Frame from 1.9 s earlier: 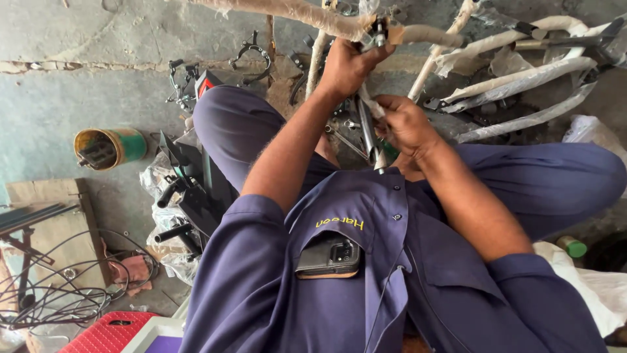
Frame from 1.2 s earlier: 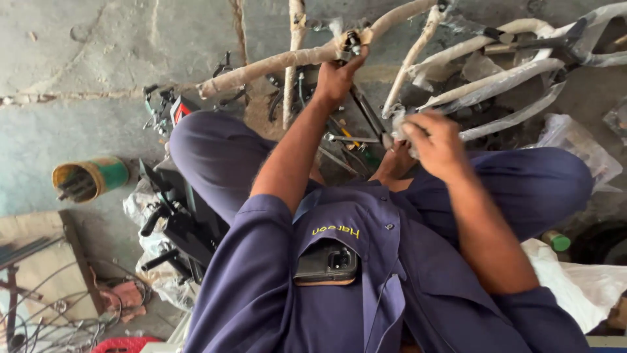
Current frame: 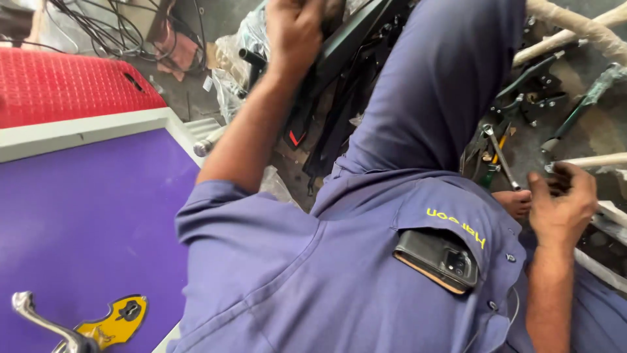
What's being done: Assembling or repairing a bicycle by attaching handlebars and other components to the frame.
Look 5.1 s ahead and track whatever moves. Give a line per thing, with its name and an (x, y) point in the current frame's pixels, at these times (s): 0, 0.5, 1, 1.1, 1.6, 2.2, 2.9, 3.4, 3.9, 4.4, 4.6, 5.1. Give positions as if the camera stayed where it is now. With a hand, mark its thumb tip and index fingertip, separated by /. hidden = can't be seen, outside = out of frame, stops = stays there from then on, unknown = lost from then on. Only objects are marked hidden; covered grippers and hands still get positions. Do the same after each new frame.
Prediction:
paper-wrapped handlebar with bare black stem end: (607, 41) (607, 41) (607, 41) (607, 41) (607, 41) (607, 41) (607, 41) (607, 41) (607, 41) (579, 80) (592, 67) outside
paper-wrapped handlebar with plastic-covered stem: (554, 42) (554, 42) (554, 42) (554, 42) (554, 42) (554, 42) (554, 42) (554, 42) (554, 42) (554, 42) (554, 42) (590, 12)
small white plastic bag: hidden (375, 104) (386, 109) (393, 87) (458, 68) (489, 72) (483, 84) (500, 60) (391, 93) (378, 103) (373, 107) (358, 120)
left hand: outside/(334, 14) (368, 94)/(369, 87) (367, 112)/(368, 110) (363, 90)/(369, 84) (404, 76)/(413, 66) (453, 105)/(470, 95) (450, 88)/(454, 73) (437, 72)/(435, 65) (378, 98)/(395, 79) (378, 53)/(392, 8) (488, 43)/(502, 22) (509, 69)/(501, 37)
right hand: (535, 181)/(555, 177) (504, 180)/(519, 179) (526, 187)/(537, 186) (555, 183)/(566, 180) (481, 80)/(505, 64) (495, 91)/(507, 87) (477, 101)/(489, 100) (461, 104)/(469, 109) (515, 107)/(520, 106) (520, 130)/(543, 129) (526, 121)/(535, 131) outside

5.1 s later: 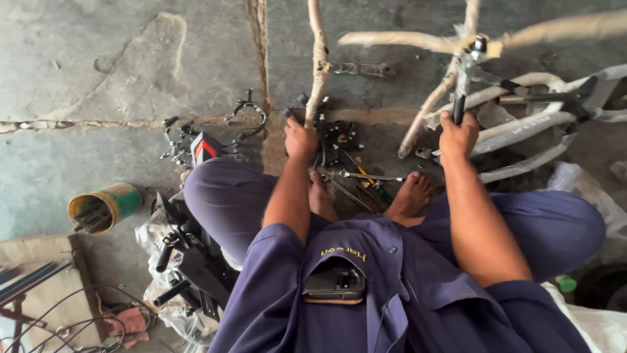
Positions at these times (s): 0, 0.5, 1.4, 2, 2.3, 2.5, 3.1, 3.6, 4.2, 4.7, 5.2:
paper-wrapped handlebar with plastic-covered stem: (321, 68) (325, 55) (385, 99) (343, 141) (336, 139) (336, 143) (328, 150) (330, 154) (330, 154) (331, 154) (265, 162)
left hand: (317, 126)/(296, 118) (322, 119)/(310, 121) (329, 161)/(313, 151) (282, 166)/(269, 133) (344, 167)/(341, 137) (330, 158)/(331, 150) (316, 158)/(312, 147) (321, 158)/(313, 153) (319, 158)/(314, 153) (326, 167)/(315, 146) (268, 177)/(250, 162)
right hand: (439, 112)/(446, 115) (409, 117)/(426, 104) (395, 122)/(400, 112) (363, 130)/(382, 120) (356, 128)/(373, 123) (347, 135)/(374, 125) (347, 156)/(346, 130) (347, 143)/(349, 144) (355, 152)/(351, 159) (351, 151)/(348, 157) (366, 156)/(367, 140)

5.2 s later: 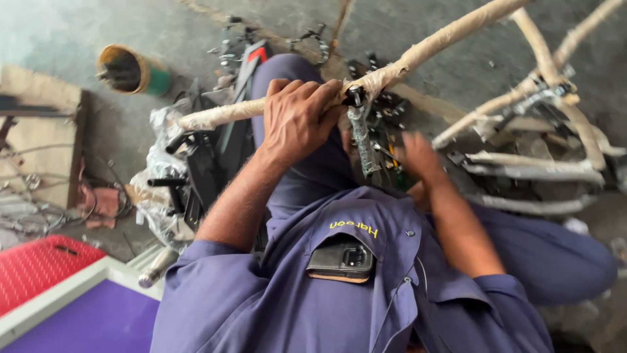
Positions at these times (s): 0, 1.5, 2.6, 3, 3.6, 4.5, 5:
paper-wrapped handlebar with plastic-covered stem: (357, 93) (325, 86) (351, 84) (354, 90) (354, 82) (365, 98) (370, 104)
long silver wrench: hidden hidden hidden hidden hidden (479, 76) (453, 57)
left hand: (345, 112)/(338, 87) (323, 102)/(309, 80) (339, 102)/(333, 78) (348, 106)/(339, 84) (349, 109)/(339, 87) (357, 115)/(351, 91) (358, 124)/(356, 100)
right hand: (400, 151)/(407, 137) (537, 96)/(501, 103) (412, 142)/(411, 134) (532, 143)/(507, 140) (540, 138)/(528, 146) (416, 116)/(440, 115) (392, 93)/(425, 100)

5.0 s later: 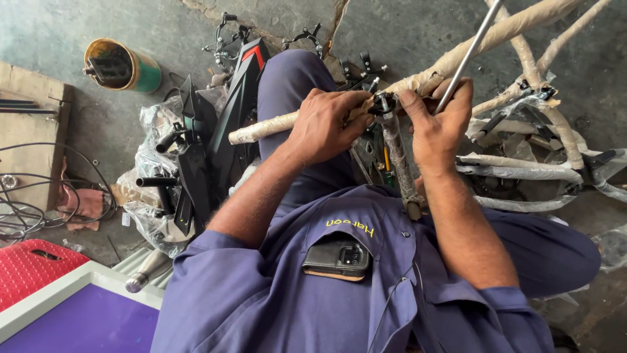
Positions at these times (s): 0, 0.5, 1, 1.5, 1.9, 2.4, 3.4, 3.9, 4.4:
paper-wrapped handlebar with plastic-covered stem: (383, 102) (390, 103) (429, 71) (467, 31) (465, 54) (469, 51) (457, 39) (447, 51) (390, 77)
long silver wrench: (468, 54) (483, 56) (445, 115) (427, 145) (427, 145) (427, 145) (427, 145) (422, 158) (403, 156)
left hand: (370, 122)/(368, 97) (379, 119)/(376, 97) (416, 83)/(416, 58) (454, 69)/(457, 34) (451, 77)/(451, 47) outside (419, 22)/outside (443, 57)/(460, 32) (403, 68)/(398, 72)
right hand: (405, 90)/(438, 97) (419, 96)/(446, 99) (406, 144)/(413, 150) (405, 145)/(415, 132) (475, 137)/(487, 140) (503, 131)/(521, 131) (495, 128)/(511, 131) (409, 158)/(410, 163) (401, 162)/(407, 159)

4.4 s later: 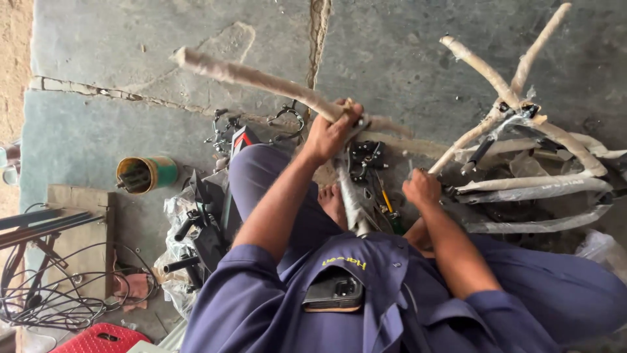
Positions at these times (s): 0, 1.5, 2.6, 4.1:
paper-wrapped handlebar with plastic-covered stem: (351, 118) (391, 136) (401, 138) (395, 137)
long silver wrench: (411, 172) (420, 163) (416, 145) hidden
left hand: (357, 109)/(358, 110) (393, 146)/(385, 132) (404, 146)/(397, 133) (394, 147)/(385, 133)
right hand: (410, 178)/(416, 173) (409, 157)/(422, 159) (419, 141)/(442, 142) (385, 171)/(390, 177)

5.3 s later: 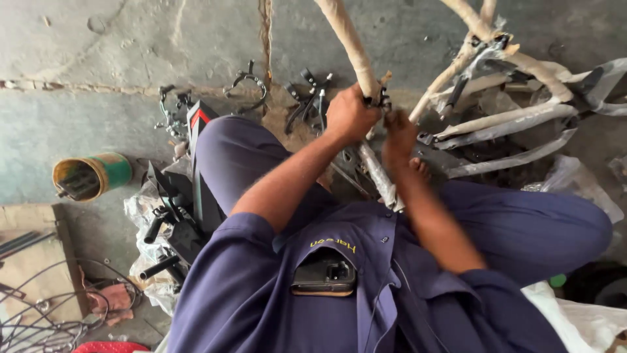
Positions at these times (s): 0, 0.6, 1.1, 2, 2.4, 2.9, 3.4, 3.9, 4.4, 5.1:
paper-wrapped handlebar with plastic-covered stem: (376, 98) (382, 98) (379, 106) (389, 105) (390, 109) (361, 88) (366, 96) (361, 92) (358, 91) (351, 97)
long silver wrench: hidden (404, 105) (442, 117) (481, 106) (473, 127) (436, 175) (427, 180) (411, 169) (574, 117) hidden
left hand: (376, 109)/(372, 91) (382, 110)/(378, 94) (383, 120)/(379, 107) (388, 119)/(385, 103) (389, 121)/(385, 104) (379, 112)/(380, 78) (384, 122)/(385, 91) (335, 83)/(378, 78) (323, 84)/(368, 74) (322, 89)/(362, 78)
right hand: (395, 109)/(394, 116) (403, 103)/(430, 97) (445, 126)/(478, 125) (420, 125)/(428, 125) (414, 130)/(431, 131) (416, 173)/(420, 164) (408, 178)/(410, 172) (412, 173)/(411, 165) (567, 122)/(561, 100) (435, 131)/(428, 141)

